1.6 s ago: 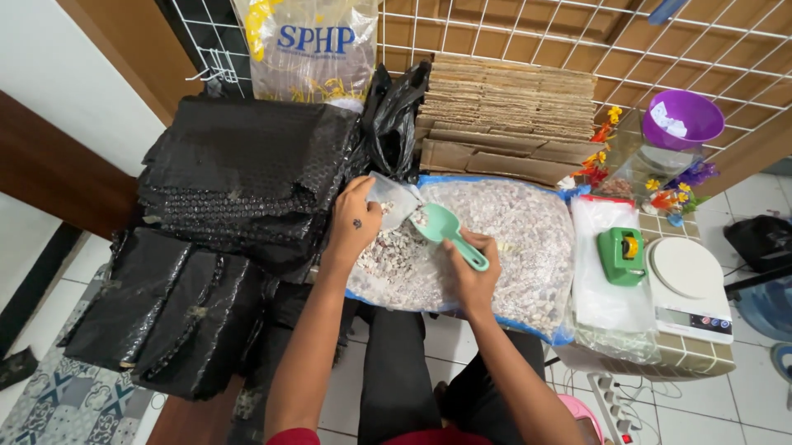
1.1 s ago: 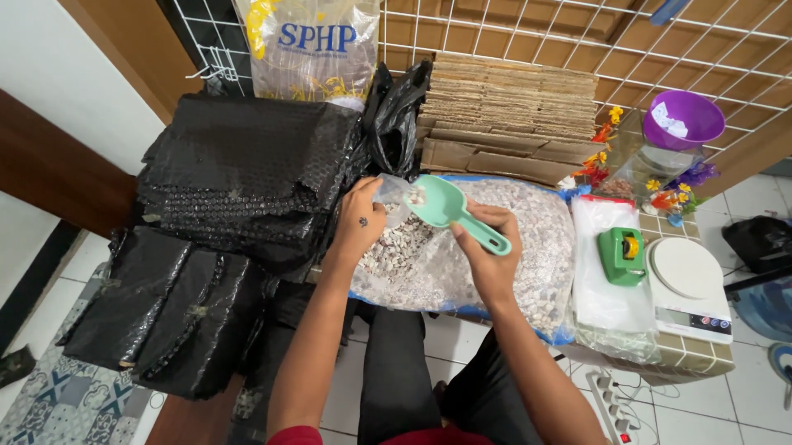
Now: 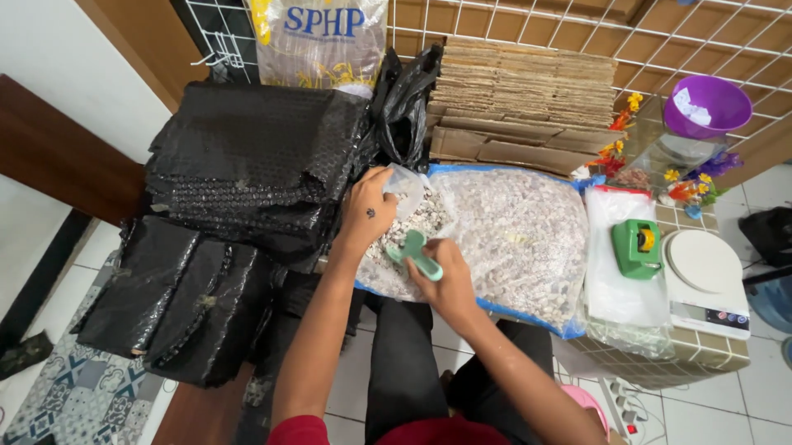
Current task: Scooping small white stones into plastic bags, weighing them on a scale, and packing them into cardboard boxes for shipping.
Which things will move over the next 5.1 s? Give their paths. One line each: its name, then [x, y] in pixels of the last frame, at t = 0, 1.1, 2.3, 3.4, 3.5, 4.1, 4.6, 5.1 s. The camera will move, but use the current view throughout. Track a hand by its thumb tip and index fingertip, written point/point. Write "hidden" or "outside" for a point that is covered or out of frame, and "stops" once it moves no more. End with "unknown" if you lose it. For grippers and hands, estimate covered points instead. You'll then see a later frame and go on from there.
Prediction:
mint green plastic scoop: [415, 252] [467, 225] [458, 221] [471, 229] [480, 225] [424, 197] [446, 216] [460, 228]
small clear plastic bag of stones: [405, 194] [407, 195] [417, 187] [415, 193] [414, 196] [407, 204] [420, 179] [484, 199]
left hand: [386, 196]/[390, 172] [385, 197]/[390, 174] [397, 185]/[407, 162] [396, 193]/[402, 169] [396, 198]/[403, 175] [399, 200]/[403, 176] [399, 180]/[408, 151] [460, 201]/[486, 176]
right hand: [406, 259]/[426, 251] [467, 237]/[489, 233] [461, 224]/[486, 208] [480, 236]/[501, 236] [487, 234]/[510, 232] [428, 223]/[425, 209] [457, 214]/[474, 195] [498, 200]/[511, 175]

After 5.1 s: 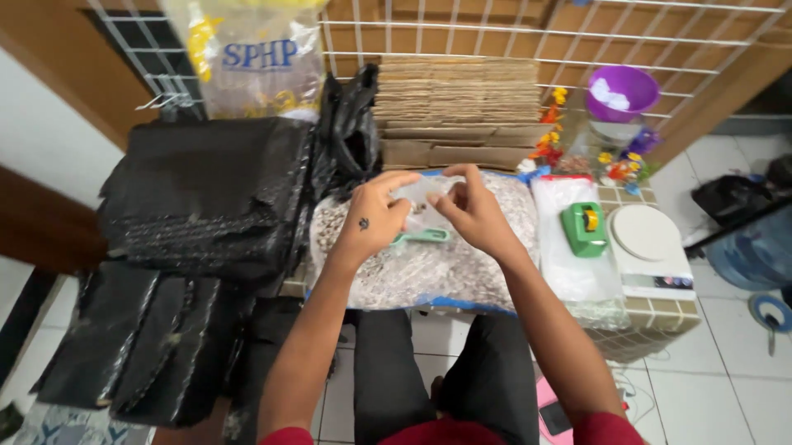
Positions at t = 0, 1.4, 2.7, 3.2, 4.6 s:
small clear plastic bag of stones: [423, 201] [590, 240] [650, 228] [662, 231] [632, 233]
left hand: [398, 206]/[420, 180] [606, 222]/[618, 211] [655, 211]/[668, 207] [691, 211]/[690, 200] [552, 263]/[549, 235]
right hand: [437, 201]/[446, 176] [680, 293]/[662, 282] [693, 224]/[699, 212] [725, 218]/[735, 203] [532, 419]/[529, 415]

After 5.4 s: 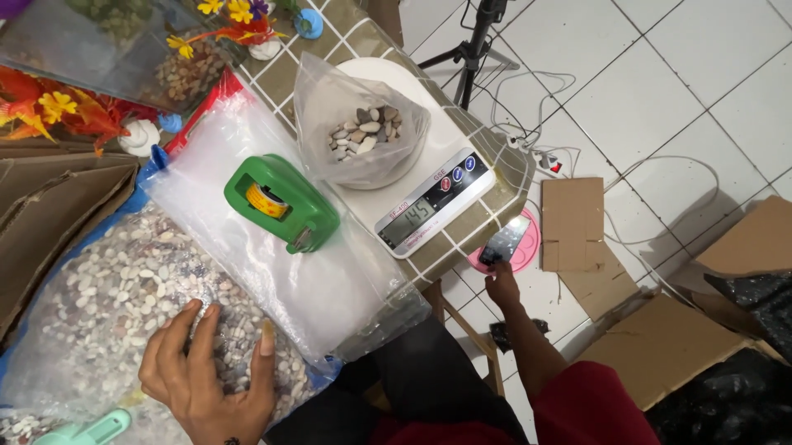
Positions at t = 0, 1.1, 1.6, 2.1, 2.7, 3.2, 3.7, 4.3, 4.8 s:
left hand: [266, 337]/[219, 309] [267, 333]/[222, 309] [270, 336]/[225, 311] [269, 335]/[225, 310] [268, 330]/[227, 306] [276, 349]/[238, 321] [277, 366]/[247, 350] [260, 378]/[242, 360] outside
right hand: [489, 279]/[489, 270] [486, 286]/[487, 279] [485, 279]/[486, 268] [487, 276]/[484, 266] [475, 269]/[474, 272] [554, 181]/[557, 167] [293, 278]/[267, 228] [300, 291]/[283, 242] outside

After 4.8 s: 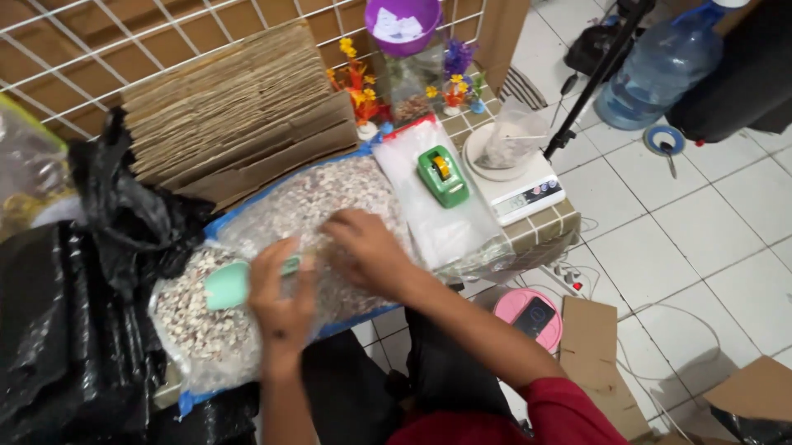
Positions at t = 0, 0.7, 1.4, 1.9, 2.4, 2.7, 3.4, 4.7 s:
mint green plastic scoop: [241, 281] [236, 280] [233, 285] [254, 267] [260, 263] [265, 254] [430, 159] [588, 107]
left hand: [313, 258]/[299, 243] [209, 325]/[199, 310] [212, 313]/[202, 279] [209, 302]/[199, 270] [185, 299]/[180, 287] [188, 288]/[193, 275] [348, 189]/[348, 170] [505, 144]/[533, 115]
right hand: [330, 254]/[321, 226] [255, 297]/[244, 271] [237, 292]/[229, 279] [265, 276]/[266, 256] [278, 263]/[284, 244] [286, 255]/[291, 234] [446, 163]/[427, 166] [592, 106]/[592, 89]

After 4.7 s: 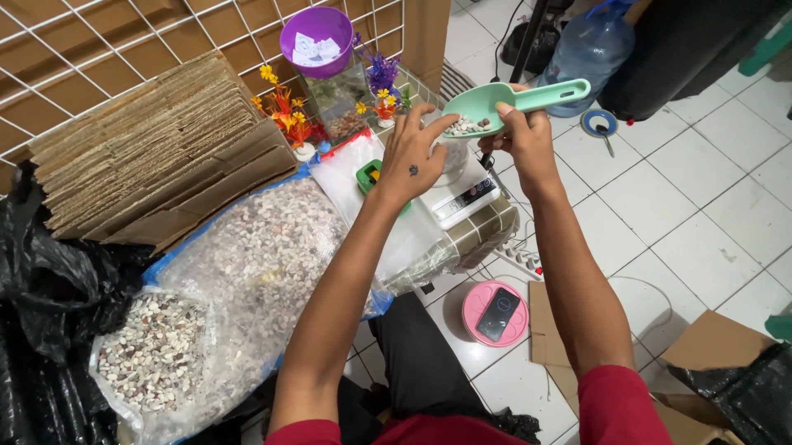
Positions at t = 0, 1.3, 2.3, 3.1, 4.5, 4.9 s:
left hand: [436, 147]/[457, 117] [432, 148]/[453, 117] [428, 151]/[449, 114] [427, 157]/[446, 119] [430, 157]/[454, 115] [421, 156]/[444, 122]

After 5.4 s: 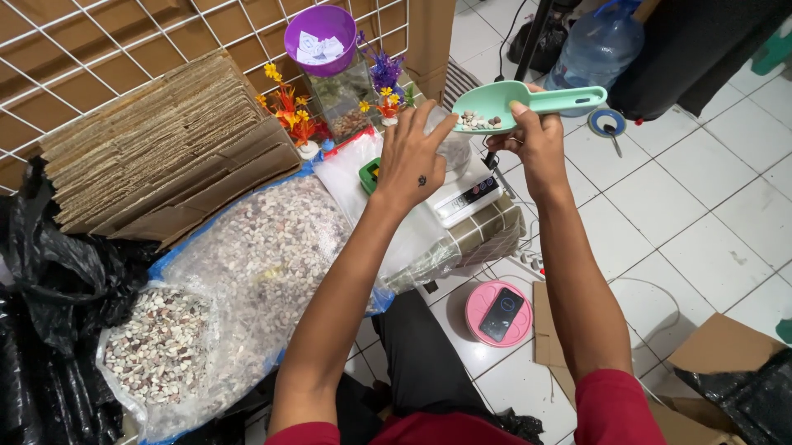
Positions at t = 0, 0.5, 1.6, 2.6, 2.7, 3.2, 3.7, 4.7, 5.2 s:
mint green plastic scoop: [519, 104] [517, 106] [520, 109] [523, 108] [525, 109] [525, 106] [508, 105] [166, 312] [133, 340]
left hand: [429, 155]/[451, 116] [428, 154]/[451, 118] [449, 128]/[463, 114] [451, 113]/[458, 112] [438, 110]/[452, 107] [439, 123]/[441, 115] [428, 144]/[437, 132] [145, 375]/[147, 358] [138, 388]/[137, 370]
right hand: [520, 104]/[524, 87] [518, 105]/[522, 88] [518, 108]/[522, 90] [523, 114]/[524, 92] [525, 114]/[528, 92] [526, 111]/[527, 89] [510, 105]/[513, 87] [171, 329]/[136, 302] [185, 336]/[124, 339]

